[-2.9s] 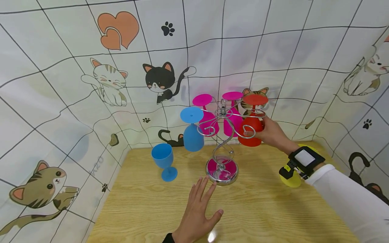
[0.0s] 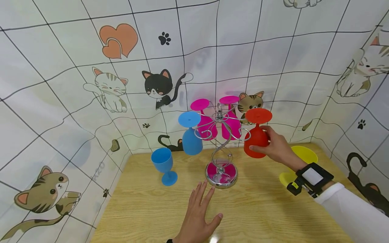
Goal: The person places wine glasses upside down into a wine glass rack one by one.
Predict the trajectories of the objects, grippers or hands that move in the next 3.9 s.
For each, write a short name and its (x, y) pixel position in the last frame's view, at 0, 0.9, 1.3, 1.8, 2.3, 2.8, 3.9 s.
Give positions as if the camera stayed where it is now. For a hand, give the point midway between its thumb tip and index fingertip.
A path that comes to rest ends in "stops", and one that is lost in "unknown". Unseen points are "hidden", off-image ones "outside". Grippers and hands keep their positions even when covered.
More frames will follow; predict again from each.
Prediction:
left hand: (221, 201) (220, 201) (220, 202) (218, 202) (216, 197) (215, 199) (196, 194)
right hand: (257, 137) (254, 135) (251, 134) (260, 130) (266, 147) (240, 192) (221, 202)

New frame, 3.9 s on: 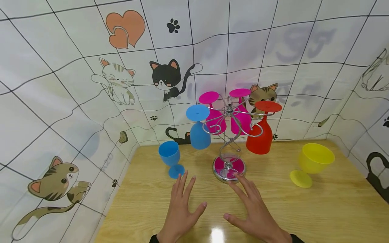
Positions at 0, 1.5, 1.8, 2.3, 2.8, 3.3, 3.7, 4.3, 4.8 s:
blue plastic wine glass: (171, 158) (171, 157) (171, 157) (170, 157) (169, 159) (179, 162) (199, 171) (233, 187) (239, 192)
left hand: (203, 190) (170, 156) (170, 156) (171, 156) (170, 158) (180, 162) (201, 170) (234, 185) (240, 191)
right hand: (229, 199) (223, 204) (224, 204) (224, 206) (225, 207) (231, 202) (240, 193) (247, 187) (244, 188)

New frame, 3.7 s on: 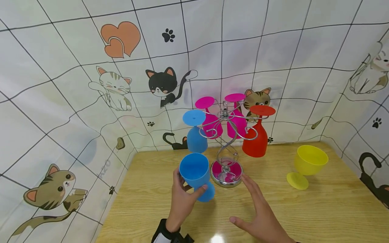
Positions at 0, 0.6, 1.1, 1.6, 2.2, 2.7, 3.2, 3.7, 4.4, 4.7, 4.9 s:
blue plastic wine glass: (196, 175) (230, 189) (236, 194) (234, 196) (233, 195) (240, 191) (244, 185) (248, 180) (234, 185) (229, 188) (229, 187)
left hand: (198, 174) (231, 187) (237, 193) (236, 194) (234, 193) (234, 196) (222, 191) (223, 188) (231, 184) stops
right hand: (237, 196) (244, 190) (241, 190) (238, 192) (238, 191) (245, 186) (255, 181) (264, 175) (249, 182) (245, 185) (244, 185)

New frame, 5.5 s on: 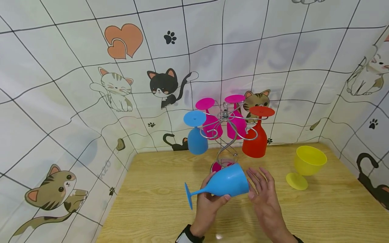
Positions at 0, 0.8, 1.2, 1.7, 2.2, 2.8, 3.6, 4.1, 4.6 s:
blue plastic wine glass: (223, 184) (222, 188) (223, 189) (223, 189) (222, 190) (228, 188) (230, 191) (231, 192) (226, 182)
left hand: (224, 181) (228, 185) (229, 185) (228, 185) (223, 185) (227, 188) (234, 191) (235, 191) (231, 181)
right hand: (257, 178) (231, 195) (233, 195) stops

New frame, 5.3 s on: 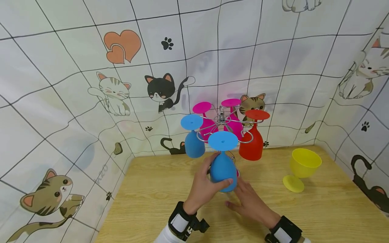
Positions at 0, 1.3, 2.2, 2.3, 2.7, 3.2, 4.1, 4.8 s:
blue plastic wine glass: (223, 166) (214, 151) (205, 153) (205, 153) (204, 157) (211, 161) (210, 157) (209, 157)
left hand: (228, 165) (217, 151) (209, 152) (208, 153) (207, 156) (215, 160) (215, 156) (218, 180)

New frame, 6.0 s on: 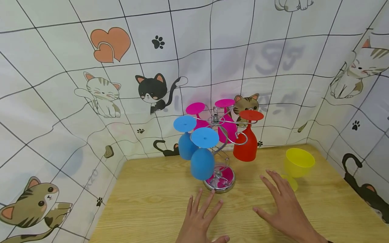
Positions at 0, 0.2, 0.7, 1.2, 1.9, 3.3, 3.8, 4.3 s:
yellow plastic wine glass: (297, 167) (297, 167) (297, 167) (296, 166) (288, 172) (229, 201) (225, 204) (216, 200)
left hand: (229, 220) (230, 220) (230, 222) (230, 223) (238, 212) (229, 196) (226, 199) (220, 196)
right hand: (260, 193) (281, 180) (311, 162) (303, 161) (296, 165) (235, 192) (230, 196) (233, 192)

